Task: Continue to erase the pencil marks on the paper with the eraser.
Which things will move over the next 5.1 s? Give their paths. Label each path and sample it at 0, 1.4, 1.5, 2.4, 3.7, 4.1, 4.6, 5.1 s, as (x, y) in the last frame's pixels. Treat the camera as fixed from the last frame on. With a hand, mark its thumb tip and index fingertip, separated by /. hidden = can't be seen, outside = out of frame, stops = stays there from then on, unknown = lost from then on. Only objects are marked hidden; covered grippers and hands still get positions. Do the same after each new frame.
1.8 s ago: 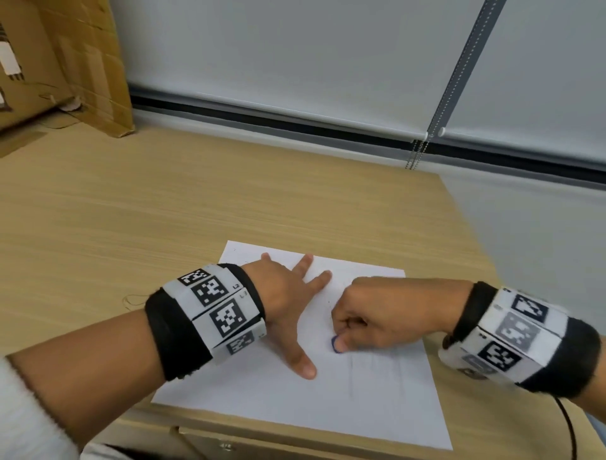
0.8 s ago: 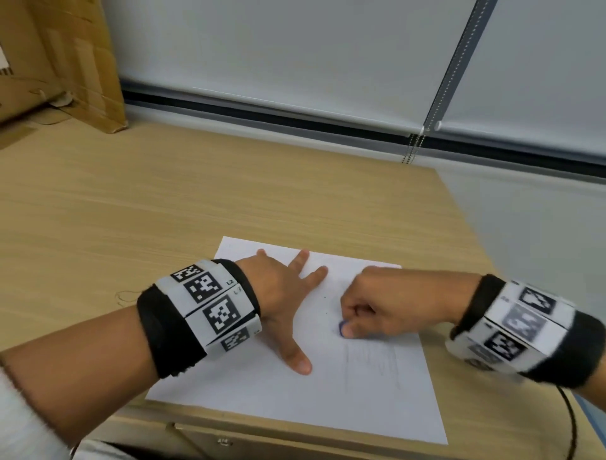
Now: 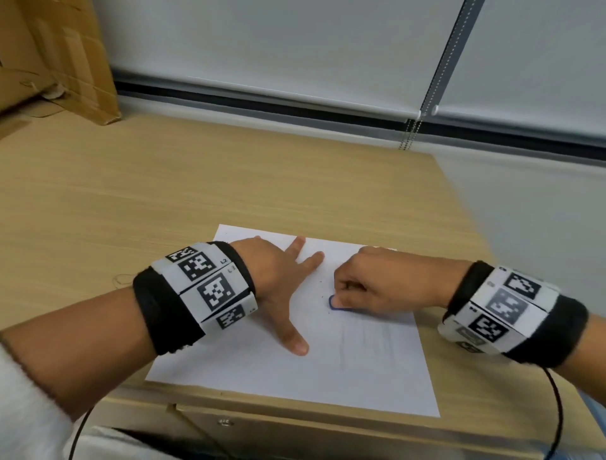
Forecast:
small blue eraser: (332, 303) (345, 365) (339, 320) (337, 277) (342, 330) (344, 344) (346, 363) (341, 277)
right hand: (327, 302)/(353, 302) (341, 365)/(371, 358) (332, 319)/(358, 315) (334, 276)/(359, 277) (338, 330)/(366, 325) (337, 342)/(362, 337) (340, 366)/(365, 361) (333, 275)/(357, 276)

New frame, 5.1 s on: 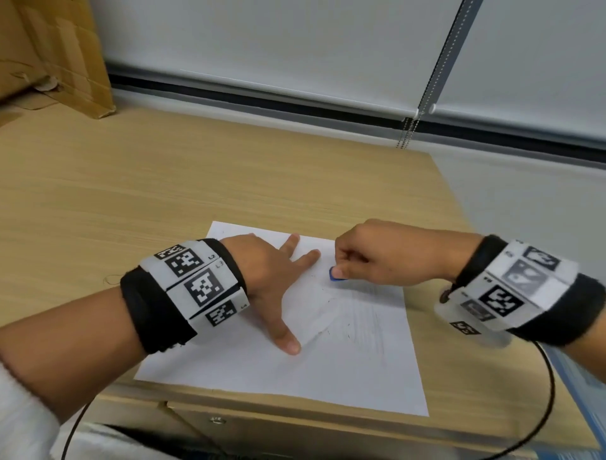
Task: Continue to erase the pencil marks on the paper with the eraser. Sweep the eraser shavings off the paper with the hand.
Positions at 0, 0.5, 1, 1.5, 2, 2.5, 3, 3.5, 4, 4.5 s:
small blue eraser: (334, 274) (311, 265) (398, 395) (402, 394) (405, 394) (406, 395) (406, 397) (426, 352) (344, 257) (345, 262)
left hand: (293, 351)/(317, 246) (296, 347)/(303, 238) (294, 358)/(301, 249) (357, 452)/(400, 362) (365, 425)/(393, 341) (364, 424)/(395, 350) (349, 368)/(356, 297) (314, 346)/(314, 253) (326, 343)/(333, 246) (322, 341)/(333, 243)
right hand: (327, 272)/(351, 273) (307, 266)/(323, 265) (395, 408)/(396, 411) (405, 389)/(397, 398) (411, 389)/(401, 399) (412, 392)/(401, 399) (414, 393)/(404, 405) (416, 349)/(421, 357) (342, 256)/(351, 253) (342, 269)/(349, 266)

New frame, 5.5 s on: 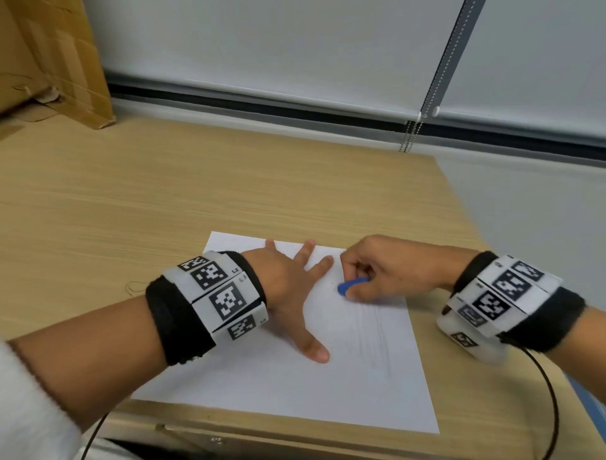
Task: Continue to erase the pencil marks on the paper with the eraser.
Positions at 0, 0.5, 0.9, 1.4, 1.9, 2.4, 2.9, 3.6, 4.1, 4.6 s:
small blue eraser: (348, 285) (350, 293) (346, 297) (352, 337) (341, 315) (361, 270) (347, 263) (329, 262) (348, 295) (345, 284)
left hand: (324, 360)/(332, 256) (322, 360)/(329, 255) (322, 358)/(330, 254) (322, 358)/(329, 252) (320, 363)/(328, 253) (315, 373)/(330, 259) (335, 349)/(331, 256) (334, 346)/(326, 247) (331, 350)/(337, 257) (327, 362)/(338, 258)
right hand: (344, 296)/(355, 292) (345, 298)/(356, 293) (341, 298)/(361, 297) (347, 337)/(378, 336) (334, 317)/(366, 317) (355, 272)/(382, 277) (342, 265)/(361, 270) (326, 262)/(348, 265) (344, 293)/(370, 296) (339, 285)/(369, 287)

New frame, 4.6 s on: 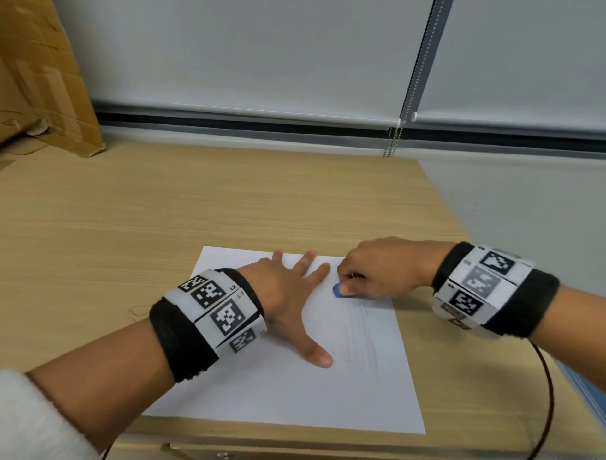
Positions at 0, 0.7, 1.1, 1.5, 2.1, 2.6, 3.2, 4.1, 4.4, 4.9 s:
small blue eraser: (339, 290) (339, 319) (349, 344) (357, 373) (343, 294) (350, 283) (347, 303) (357, 358) (356, 348) (329, 328)
left hand: (326, 367)/(330, 265) (326, 372)/(332, 267) (325, 373)/(332, 267) (326, 374)/(333, 267) (323, 379)/(333, 270) (324, 379)/(332, 269) (324, 378)/(332, 269) (325, 376)/(332, 267) (325, 376)/(331, 266) (327, 375)/(318, 262)
right hand: (333, 291)/(362, 291) (334, 319)/(360, 319) (345, 344)/(372, 344) (356, 374)/(385, 368) (339, 293)/(366, 293) (346, 281)/(374, 286) (344, 300)/(375, 301) (358, 353)/(389, 353) (354, 343)/(389, 343) (331, 323)/(358, 325)

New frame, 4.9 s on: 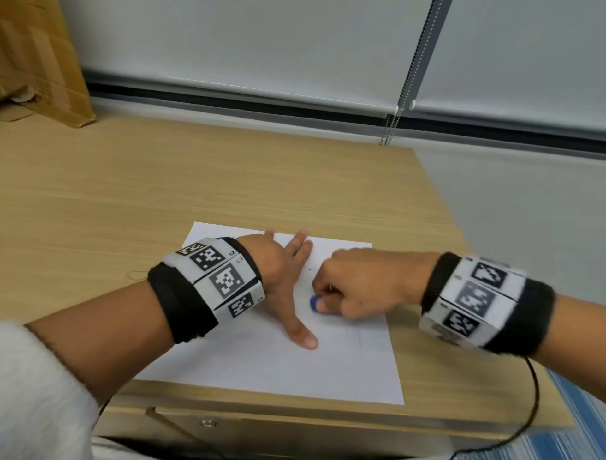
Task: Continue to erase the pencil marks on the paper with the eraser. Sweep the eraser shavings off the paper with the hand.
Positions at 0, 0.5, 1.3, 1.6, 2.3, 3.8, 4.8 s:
small blue eraser: (315, 304) (319, 289) (382, 390) (388, 393) (390, 396) (376, 275) (354, 261)
left hand: (311, 348)/(308, 242) (311, 350)/(310, 242) (318, 331)/(297, 246) outside/(386, 355) (335, 331)/(309, 265) (322, 346)/(336, 253) (338, 339)/(344, 244)
right hand: (317, 299)/(344, 301) (315, 289)/(342, 291) (383, 393)/(376, 403) (390, 394)/(378, 400) (396, 397)/(382, 404) (367, 279)/(373, 280) (347, 262)/(357, 260)

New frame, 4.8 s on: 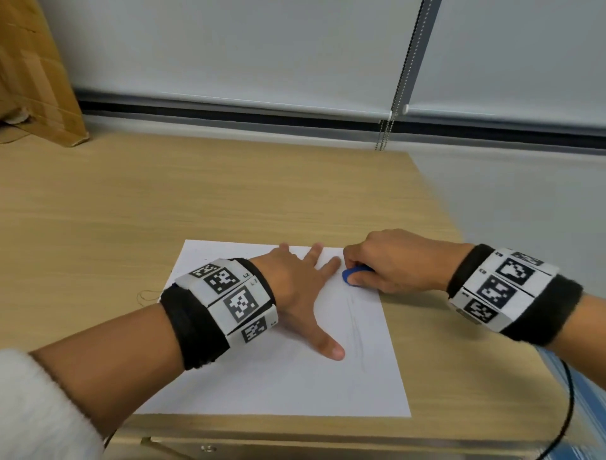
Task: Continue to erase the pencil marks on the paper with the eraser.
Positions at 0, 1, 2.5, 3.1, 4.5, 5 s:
small blue eraser: (352, 273) (339, 265) (349, 331) (353, 356) (347, 307) (357, 343)
left hand: (339, 357)/(341, 255) (338, 357)/(338, 253) (328, 397)/(343, 273) (332, 394)/(342, 271) (328, 397)/(344, 272) (328, 399)/(343, 273)
right hand: (346, 275)/(356, 271) (333, 268)/(350, 267) (340, 333)/(374, 332) (344, 358)/(375, 358) (344, 309)/(371, 311) (352, 341)/(388, 337)

